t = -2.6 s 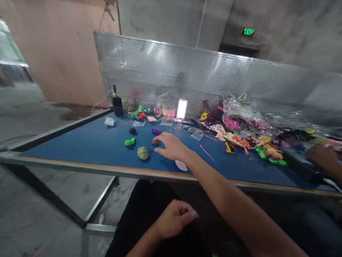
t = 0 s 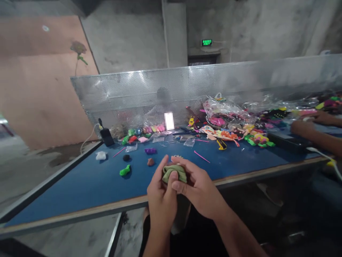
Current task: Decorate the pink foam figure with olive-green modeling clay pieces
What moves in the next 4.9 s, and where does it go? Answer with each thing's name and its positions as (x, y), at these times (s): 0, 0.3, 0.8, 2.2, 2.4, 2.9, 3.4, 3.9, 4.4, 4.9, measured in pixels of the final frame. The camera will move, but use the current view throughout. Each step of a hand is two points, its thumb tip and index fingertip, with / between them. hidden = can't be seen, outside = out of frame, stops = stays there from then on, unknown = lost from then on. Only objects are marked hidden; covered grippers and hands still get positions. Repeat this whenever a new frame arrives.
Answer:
olive-green modeling clay lump: (174, 173) (177, 172) (183, 172) (177, 176) (174, 170) (175, 174) (174, 176) (170, 169) (180, 174) (174, 170)
left hand: (175, 172)/(170, 160) (174, 171)/(173, 170) (180, 176)/(176, 163) (172, 172)/(168, 167) (158, 169)/(154, 167) (177, 172)/(171, 162) (176, 173)/(175, 170) (152, 169)/(147, 166) (174, 171)/(174, 165) (155, 171)/(152, 171)
right hand: (172, 183)/(170, 160) (183, 167)/(178, 163) (191, 160)/(183, 159) (181, 174)/(181, 166) (193, 162)/(194, 157) (175, 183)/(176, 166) (174, 185)/(176, 173) (196, 159)/(198, 155) (176, 180)/(179, 169) (194, 161)/(196, 157)

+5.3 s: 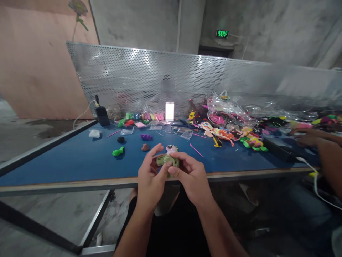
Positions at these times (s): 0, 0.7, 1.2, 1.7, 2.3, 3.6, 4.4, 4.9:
olive-green modeling clay lump: (168, 163) (169, 162) (170, 158) (171, 166) (171, 170) (176, 155) (176, 163) (177, 162)
left hand: (170, 161)/(167, 149) (166, 159)/(164, 155) (156, 156)/(154, 153) (168, 161)/(175, 155) (170, 161)/(169, 151) (176, 165)/(170, 146) (169, 162)/(169, 158) (174, 176)/(168, 151)
right hand: (169, 167)/(171, 156) (167, 169)/(171, 153) (188, 152)/(189, 148) (169, 168)/(170, 156) (167, 178)/(164, 157) (174, 160)/(176, 145) (184, 153)/(177, 155) (177, 161)/(176, 153)

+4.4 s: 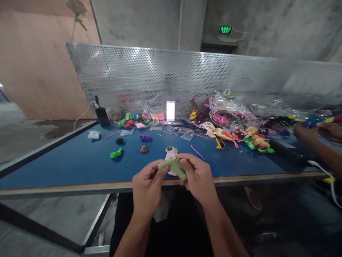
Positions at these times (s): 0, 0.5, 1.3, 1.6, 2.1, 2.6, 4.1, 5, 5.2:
olive-green modeling clay lump: (174, 167) (175, 166) (181, 168) (181, 171) (189, 171) (171, 170) (171, 177) (158, 181) (152, 183)
left hand: (166, 165)/(167, 162) (172, 181)/(164, 155) (173, 182)/(171, 160) (172, 176)/(162, 153) (181, 182)/(175, 157) (168, 170)/(168, 160) (160, 172)/(171, 162) (154, 167)/(156, 164) (147, 165)/(153, 166)
right hand: (182, 156)/(176, 158) (174, 166)/(174, 156) (173, 167)/(175, 154) (180, 165)/(180, 159) (188, 159)/(182, 159) (176, 175)/(170, 155) (169, 175)/(170, 168) (162, 187)/(163, 166) (165, 185)/(165, 168)

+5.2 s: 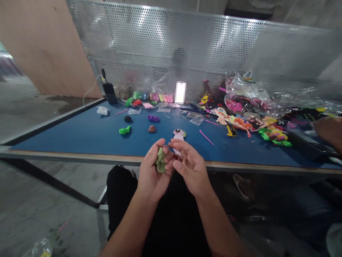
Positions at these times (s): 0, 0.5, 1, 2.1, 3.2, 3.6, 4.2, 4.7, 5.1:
olive-green modeling clay lump: (160, 161) (158, 170) (181, 150) (171, 143) (179, 154) (180, 153) (183, 158) (173, 159) (176, 148)
left hand: (156, 143)/(162, 144) (154, 142)/(161, 164) (156, 142)/(170, 132) (151, 143)/(150, 138) (175, 156)/(168, 142) (175, 157)/(175, 144) (175, 155)/(178, 149) (171, 153)/(171, 149) (162, 147)/(162, 138)
right hand: (174, 163)/(175, 147) (172, 166)/(173, 153) (178, 155)/(181, 137) (197, 142)/(191, 139) (178, 156)/(181, 141) (185, 153)/(182, 144) (180, 153)/(176, 146) (177, 154)/(172, 147) (196, 145)/(187, 139)

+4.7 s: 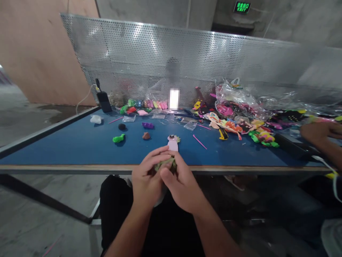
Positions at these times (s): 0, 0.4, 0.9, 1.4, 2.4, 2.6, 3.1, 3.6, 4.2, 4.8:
olive-green modeling clay lump: (166, 166) (169, 155) (165, 151) (166, 150) (174, 164) (179, 163) (181, 155) (180, 163) (182, 165) (170, 159)
left hand: (164, 160)/(163, 156) (155, 154)/(155, 145) (150, 153)/(149, 143) (142, 151)/(143, 143) (170, 169)/(170, 161) (175, 175)/(178, 158) (170, 173)/(165, 144) (177, 169)/(178, 154) (178, 179)/(177, 163) (150, 161)/(144, 155)
right hand: (169, 161)/(165, 154) (187, 151)/(179, 146) (190, 149)/(182, 142) (188, 149)/(185, 140) (169, 168)/(171, 161) (175, 160)/(176, 158) (176, 157)/(178, 144) (180, 159)/(176, 148) (182, 161)/(174, 154) (189, 155)/(182, 152)

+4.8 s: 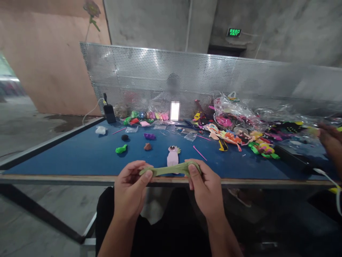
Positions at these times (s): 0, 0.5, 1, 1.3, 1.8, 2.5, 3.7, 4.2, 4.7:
olive-green modeling clay lump: (170, 170) (172, 173) (171, 168) (167, 172) (169, 165) (168, 170) (164, 176) (167, 167) (164, 176)
left hand: (151, 172)/(146, 166) (173, 185)/(179, 174) (154, 169)/(151, 165) (166, 177)/(164, 162) (149, 168)/(145, 164) (154, 173)/(151, 168) (165, 172)/(168, 164) (150, 168)/(150, 161) (169, 178)/(167, 164)
right hand: (189, 166)/(182, 164) (169, 180)/(166, 171) (188, 164)/(183, 163) (169, 180)/(169, 159) (191, 162)/(186, 159) (187, 163)/(184, 159) (170, 178)/(162, 170) (193, 162)/(191, 159) (174, 176)/(168, 168)

